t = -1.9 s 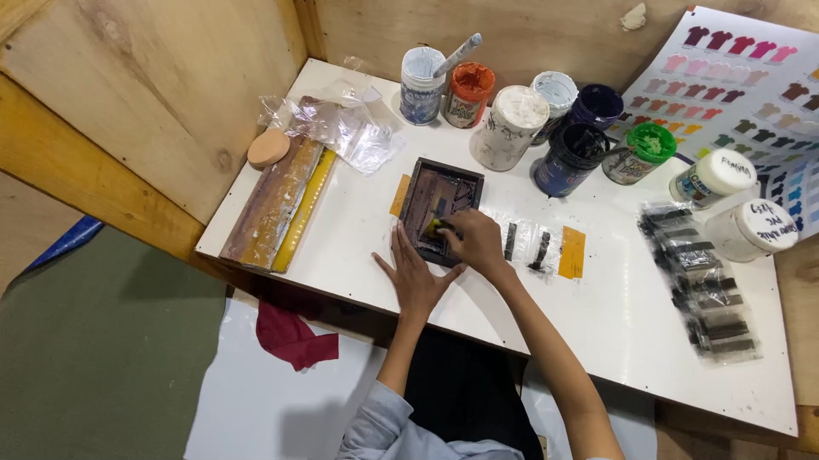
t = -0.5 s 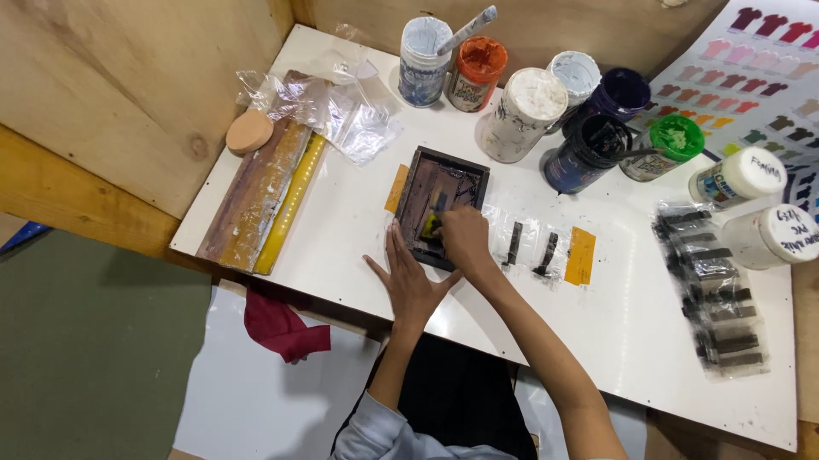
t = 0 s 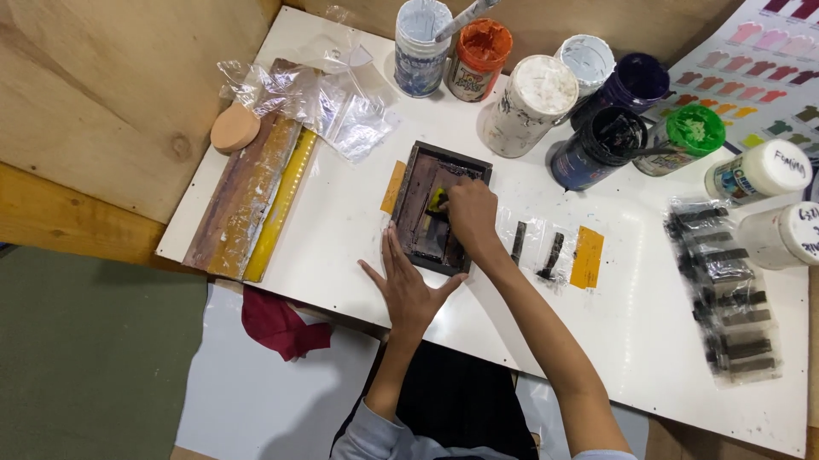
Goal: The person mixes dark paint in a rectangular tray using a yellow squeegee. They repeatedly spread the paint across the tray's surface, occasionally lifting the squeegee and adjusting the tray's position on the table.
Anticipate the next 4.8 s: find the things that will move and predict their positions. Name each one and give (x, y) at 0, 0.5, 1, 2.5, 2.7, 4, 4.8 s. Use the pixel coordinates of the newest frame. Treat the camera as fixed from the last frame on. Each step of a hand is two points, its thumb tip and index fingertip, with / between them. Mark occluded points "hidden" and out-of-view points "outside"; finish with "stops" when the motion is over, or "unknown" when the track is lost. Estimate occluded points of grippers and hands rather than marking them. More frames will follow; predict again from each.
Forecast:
small yellow squeegee: (439, 199) (443, 182) (448, 170) (437, 191) (435, 202) (422, 213) (467, 176)
right hand: (447, 209)/(455, 201) (452, 191)/(460, 181) (457, 178)/(464, 166) (446, 199)/(441, 194) (443, 215)/(435, 207) (436, 222)/(427, 221) (476, 183)/(472, 174)

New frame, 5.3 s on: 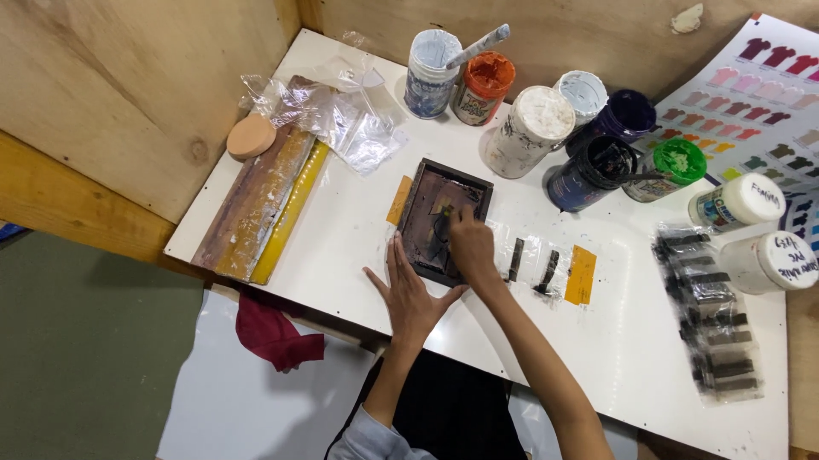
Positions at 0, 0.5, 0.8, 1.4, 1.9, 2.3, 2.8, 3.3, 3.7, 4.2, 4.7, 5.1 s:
dark rectangular screen tray: (443, 220) (443, 220) (443, 220) (443, 220) (443, 220) (443, 220) (443, 220) (437, 228) (436, 229) (396, 215) (345, 224) (352, 223)
small yellow squeegee: (449, 213) (436, 244) (436, 259) (439, 230) (446, 199) (458, 181) (361, 171) stops
left hand: (463, 288)/(399, 240) (460, 288)/(398, 240) (459, 287)/(398, 240) (460, 288)/(398, 239) (464, 287)/(398, 239) (467, 288)/(402, 240) (460, 291)/(418, 257) (446, 287)/(422, 274) (443, 286)/(420, 275) (405, 281)/(380, 270) (364, 281)/(340, 273) (386, 296)/(341, 274)
right hand: (460, 229)/(455, 217) (454, 248)/(446, 244) (447, 266)/(444, 258) (448, 236)/(447, 229) (452, 207)/(454, 196) (462, 183)/(465, 173) (584, 237)/(521, 208) (624, 259)/(605, 235) (593, 266)/(614, 243) (598, 265)/(615, 244) (587, 267)/(613, 244) (581, 266)/(617, 243)

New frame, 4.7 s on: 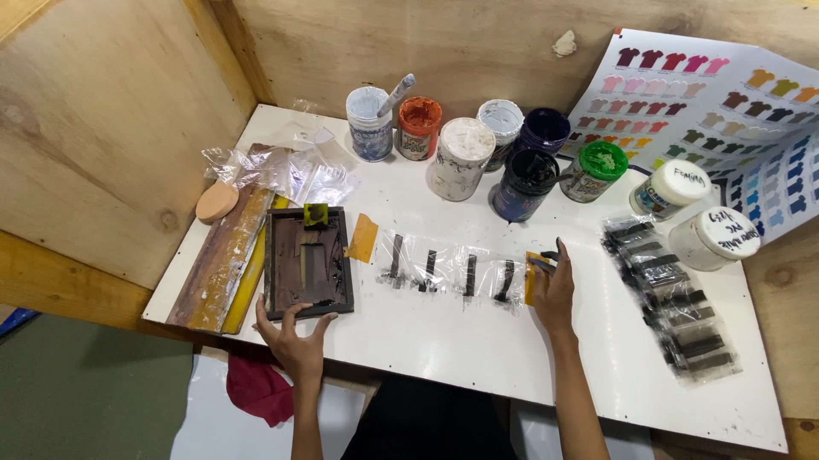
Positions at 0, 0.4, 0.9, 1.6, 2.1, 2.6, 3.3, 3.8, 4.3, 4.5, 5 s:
clear plastic strip with black printed bars: (450, 270) (450, 270) (452, 272) (536, 314) (686, 290) (686, 290) (668, 294) stops
crinkled clear plastic sheet: (244, 169) (244, 169) (244, 169) (244, 169) (244, 169) (244, 169) (244, 169) (244, 169) (251, 163) (249, 162) (219, 99)
left hand: (331, 312)/(308, 308) (351, 322)/(304, 307) (491, 349)/(511, 335) (439, 292)/(468, 274) (574, 223)/(609, 225) (624, 208)/(620, 206) (591, 278)/(582, 241) (345, 211)/(343, 200) (306, 178)/(298, 187) (263, 177)/(274, 173) (220, 120)/(209, 101)
right hand: (540, 267)/(560, 242) (534, 267)/(561, 240) (530, 272)/(563, 244) (615, 337)/(673, 319) (757, 362)/outside (748, 353)/outside (757, 384)/(791, 383) (580, 293)/(602, 274) (566, 305)/(580, 285) (571, 305)/(586, 288) (574, 307)/(589, 289)

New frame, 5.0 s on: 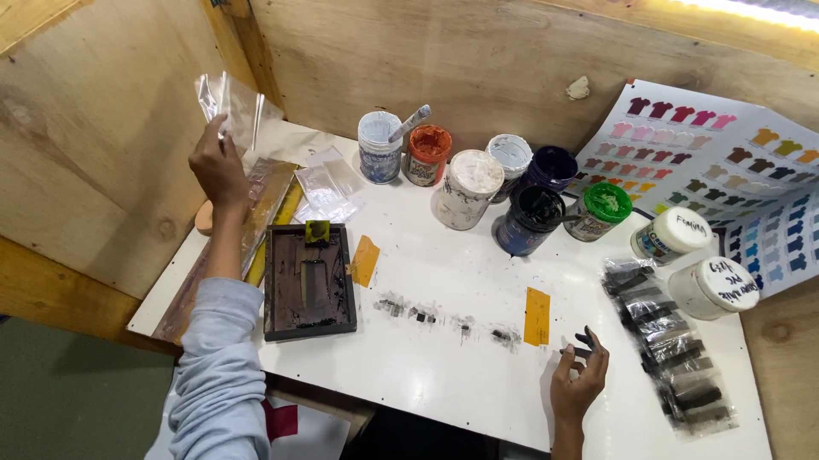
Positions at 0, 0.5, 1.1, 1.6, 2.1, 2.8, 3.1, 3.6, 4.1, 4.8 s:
clear plastic strip: (326, 189) (326, 189) (333, 190) (299, 162) (278, 168) (271, 173) (242, 146) (249, 128) (197, 107) (222, 137)
crinkled clear plastic sheet: (233, 112) (261, 133) (303, 151) stops
left hand: (231, 133)/(221, 114) (263, 157)/(263, 130) (317, 196)/(328, 193) (290, 150)/(290, 149) (290, 171)/(270, 179) (237, 163)/(243, 162) (207, 162)/(204, 150) (217, 125)/(217, 113) (198, 101)/(183, 101) (220, 139)/(195, 139)
right hand: (572, 347)/(588, 330) (572, 348)/(588, 331) (569, 348)/(584, 329) (567, 347)/(582, 329) (567, 347)/(581, 329) (565, 347)/(578, 327) (565, 346)/(578, 327) (565, 346)/(577, 327) (565, 346)/(577, 327) (557, 344)/(570, 326)

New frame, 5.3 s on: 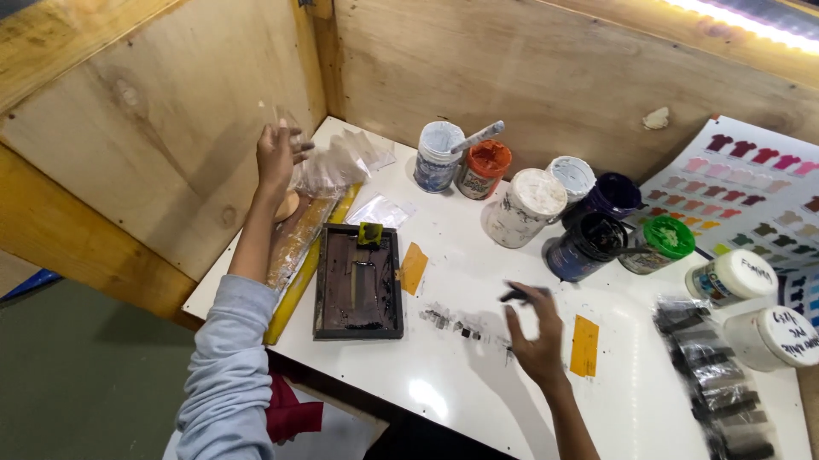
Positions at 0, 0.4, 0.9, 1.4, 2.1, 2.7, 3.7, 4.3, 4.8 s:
clear plastic strip: (288, 147) (283, 145) (303, 123) (359, 189) (514, 330) (529, 324) (527, 308) (533, 310) (536, 325)
left hand: (282, 119)/(289, 129) (280, 113)/(291, 126) (276, 114)/(293, 111) (328, 211)/(376, 194) (442, 296)/(439, 295) (442, 274)/(437, 278) (436, 275)/(437, 263) (433, 275)/(438, 262) (501, 330)/(494, 304)
right hand: (507, 306)/(508, 283) (391, 186)/(377, 176) (389, 146)/(374, 132) (441, 149)/(414, 154) (573, 293)/(602, 284) (577, 308)/(597, 300) (572, 307)/(595, 297) (584, 310)/(603, 303) (518, 322)/(519, 296)

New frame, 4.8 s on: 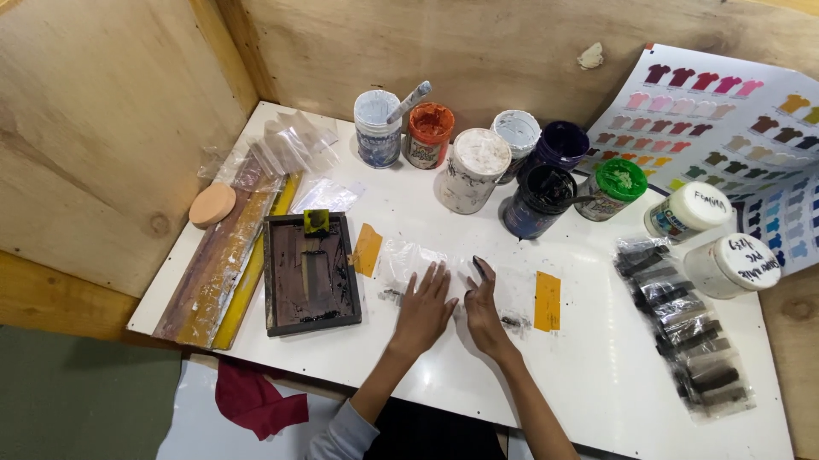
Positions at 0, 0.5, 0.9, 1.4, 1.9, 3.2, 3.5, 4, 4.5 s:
dark rectangular screen tray: (312, 272) (312, 272) (312, 272) (312, 272) (313, 272) (512, 299) (514, 299) (516, 304) (519, 305)
small yellow squeegee: (316, 222) (316, 222) (316, 222) (316, 222) (316, 222) (316, 222) (316, 222) (316, 222) (530, 254)
left hand: (459, 299)/(451, 274) (423, 276)/(395, 253) (452, 285)/(437, 258) (361, 299)/(335, 267) (314, 335)/(297, 324) (496, 354)/(489, 343) (494, 352)/(491, 340) (495, 352)/(491, 339) (517, 366)/(494, 311)
right hand: (472, 289)/(473, 263) (521, 273)/(541, 255) (478, 287)/(485, 261) (525, 276)/(539, 256) (535, 277)/(548, 257) (552, 284)/(557, 271) (553, 282)/(558, 270) (555, 273)/(560, 263) (538, 263)/(541, 241)

